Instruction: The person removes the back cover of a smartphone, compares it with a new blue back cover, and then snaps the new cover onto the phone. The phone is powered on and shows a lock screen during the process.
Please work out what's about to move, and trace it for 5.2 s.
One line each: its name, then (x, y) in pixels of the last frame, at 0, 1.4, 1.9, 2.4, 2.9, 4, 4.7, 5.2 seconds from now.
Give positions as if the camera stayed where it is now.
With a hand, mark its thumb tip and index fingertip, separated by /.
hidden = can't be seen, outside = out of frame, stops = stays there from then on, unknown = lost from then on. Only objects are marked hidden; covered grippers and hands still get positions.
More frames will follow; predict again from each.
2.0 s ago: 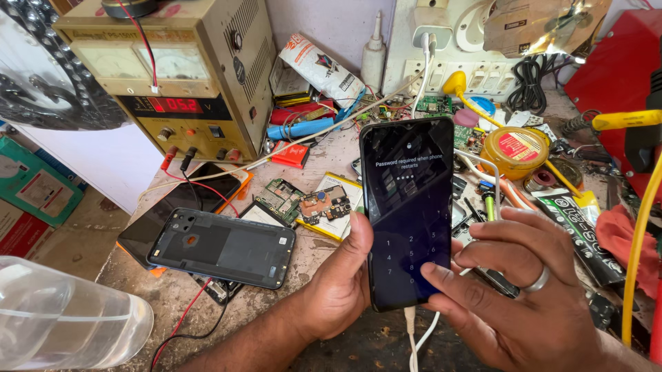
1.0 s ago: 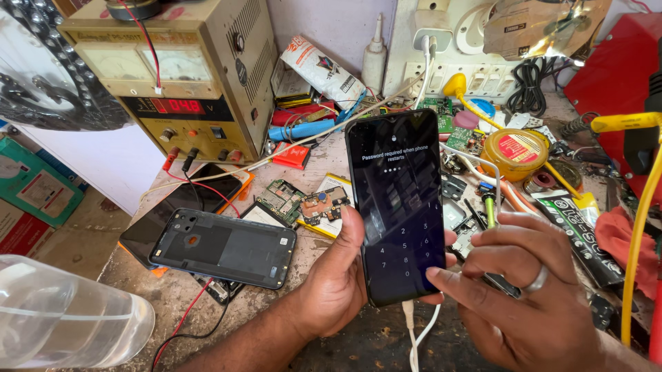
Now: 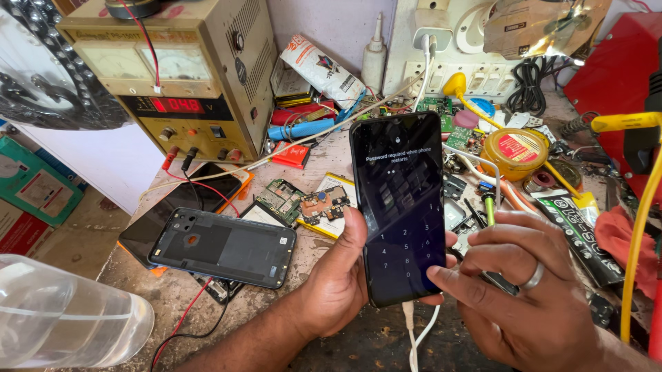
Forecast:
right hand: (460, 282)/(433, 274) (430, 306)/(417, 266) (428, 313)/(422, 266) (433, 303)/(425, 269) (433, 299)/(426, 268) (418, 318)/(414, 262) (464, 289)/(435, 270) (454, 293)/(430, 273)

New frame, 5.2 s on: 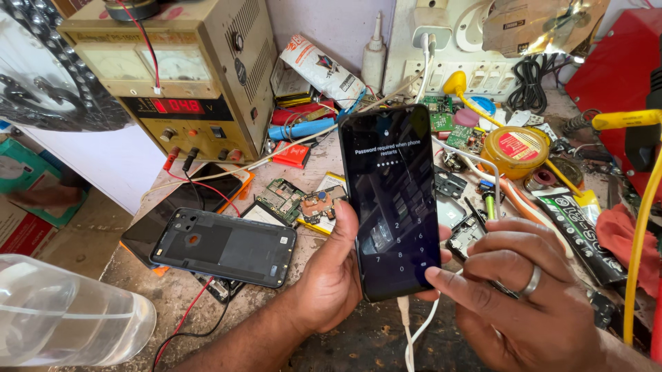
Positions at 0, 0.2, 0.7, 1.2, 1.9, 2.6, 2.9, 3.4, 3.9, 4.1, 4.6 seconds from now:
black smartphone with exposed battery: (392, 204) (395, 205) (396, 205) (390, 201) (408, 214) (410, 214) (410, 215) (413, 216) (409, 213) (409, 213) (405, 209)
left hand: (336, 203)/(430, 220) (337, 206)/(430, 221) (339, 205)/(434, 220) (335, 201)/(428, 211) (343, 211)/(439, 218) (347, 211)/(441, 216) (351, 212)/(442, 216) (354, 214)/(439, 216) (351, 211)/(438, 215) stops
right hand: (455, 292)/(431, 271) (443, 290)/(428, 272) (449, 288)/(431, 271) (458, 289)/(438, 265) (450, 283)/(443, 221) (450, 287)/(454, 216) (452, 279)/(465, 200) (426, 308)/(423, 250) (431, 313)/(431, 265) (428, 315)/(426, 276) (431, 313)/(422, 287)

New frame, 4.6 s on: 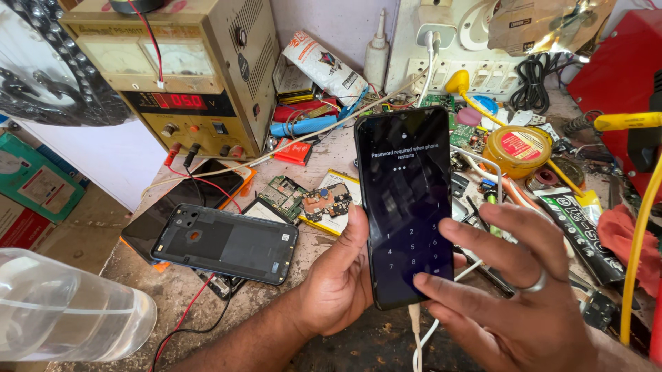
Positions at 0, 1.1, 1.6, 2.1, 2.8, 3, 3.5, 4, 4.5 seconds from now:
black smartphone with exposed battery: (407, 208) (411, 211) (410, 215) (414, 215) (413, 215) (435, 238) (421, 232) (409, 232) (407, 246)
left hand: (349, 207)/(432, 212) (352, 209)/(441, 221) (352, 212)/(444, 225) (356, 213)/(437, 227) (354, 216)/(438, 221) (372, 234)/(456, 251) (365, 223)/(449, 235) (381, 214)/(410, 199) (385, 225)/(423, 226)
right hand: (432, 311)/(424, 285) (434, 319)/(437, 276) (453, 280)/(459, 231) (433, 305)/(443, 239) (459, 284)/(433, 260) (467, 277)/(520, 185) (442, 300)/(455, 254) (464, 262)/(443, 221) (453, 287)/(429, 224)

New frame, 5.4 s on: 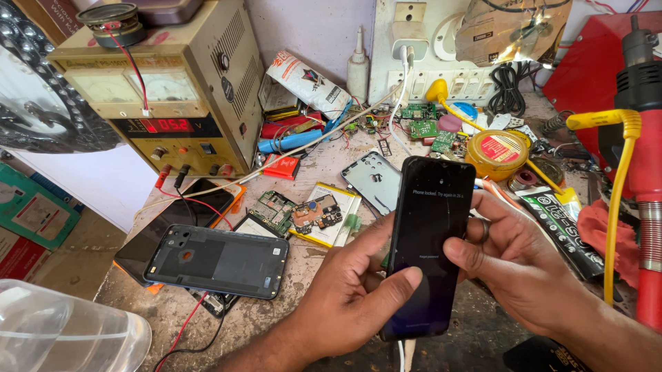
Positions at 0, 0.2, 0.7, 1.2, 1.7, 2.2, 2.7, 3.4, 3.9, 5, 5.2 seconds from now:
black smartphone with exposed battery: (427, 248) (429, 251) (431, 259) (449, 271) (450, 269) (386, 225) (392, 231) (381, 225) (383, 227) stops
left hand: (412, 275)/(420, 209) (428, 305)/(421, 204) outside/(404, 199) (454, 322)/(427, 204) (422, 261)/(361, 179) (381, 235)/(386, 196) (388, 244)/(390, 200) (375, 237)/(377, 195) (377, 245)/(376, 197) (378, 242)/(382, 196) (381, 245)/(388, 198)
right hand: (455, 248)/(437, 204) (457, 241)/(432, 207) (443, 244)/(412, 214) (452, 247)/(413, 257) (472, 210)/(429, 225) (456, 183)/(439, 163) (453, 197)/(442, 170) (432, 225)/(428, 174) (440, 213)/(432, 180) (437, 225)/(444, 158) (436, 215)/(445, 157)

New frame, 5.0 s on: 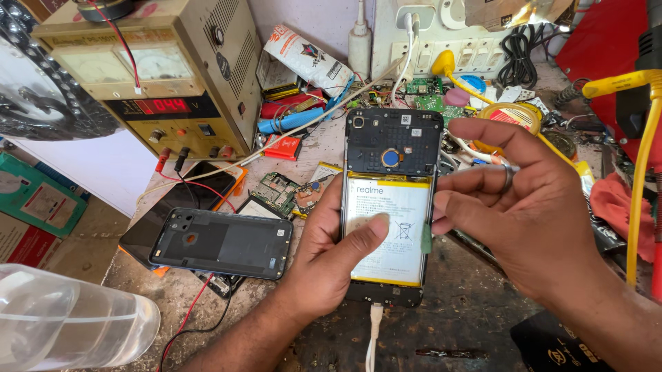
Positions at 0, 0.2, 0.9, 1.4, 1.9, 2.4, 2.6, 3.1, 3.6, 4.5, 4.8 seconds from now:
black smartphone with exposed battery: (389, 207) (392, 208) (400, 213) (374, 197) (384, 204) (387, 203) (384, 203) (350, 179) (343, 164) (371, 136) (379, 133)
left hand: (383, 221)/(387, 174) (387, 224)/(394, 176) (394, 237)/(397, 183) (368, 206)/(370, 170) (379, 218)/(378, 170) (381, 224)/(378, 172) (380, 219)/(378, 171) (348, 189)/(342, 153) (341, 185)/(335, 147) (393, 236)/(335, 123) (388, 232)/(333, 121)
right hand: (444, 203)/(451, 133) (443, 193)/(453, 131) (460, 185)/(467, 144) (432, 212)/(438, 152) (440, 209)/(445, 152) (442, 211)/(446, 151) (433, 206)/(443, 139) (416, 246)/(412, 167) (417, 255)/(396, 192) (447, 201)/(413, 176) (437, 204)/(412, 182)

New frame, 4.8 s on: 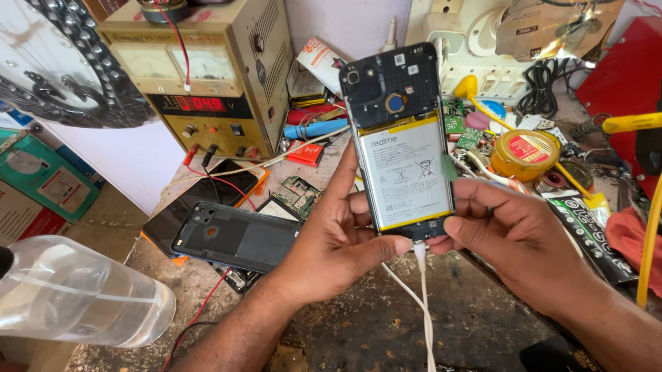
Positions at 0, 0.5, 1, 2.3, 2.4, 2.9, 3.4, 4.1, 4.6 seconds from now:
black smartphone with exposed battery: (400, 148) (419, 170) (428, 190) (418, 199) (414, 201) (416, 200) (424, 293) (432, 282) (432, 282)
blue phone back cover with dark inside: (238, 237) (238, 237) (238, 237) (238, 237) (238, 237) (238, 237) (238, 237) (259, 250) (260, 250)
red and black test leads: (224, 183) (224, 183) (224, 183) (224, 183) (224, 183) (224, 183) (199, 162) (223, 163) (215, 164)
left hand: (403, 245)/(358, 133) (404, 250)/(379, 155) (411, 253)/(412, 192) (437, 250)/(412, 190) (431, 235)/(411, 190) (406, 195)/(405, 185) (262, 168)/(235, 153) (238, 126)/(229, 117) (231, 118)/(234, 123)
right hand: (452, 222)/(428, 199) (478, 198)/(457, 172) (462, 218)/(458, 193) (432, 225)/(426, 218) (451, 205)/(435, 208) (438, 223)/(426, 208) (428, 286)/(414, 261) (308, 292)/(308, 263) (327, 275)/(332, 264)

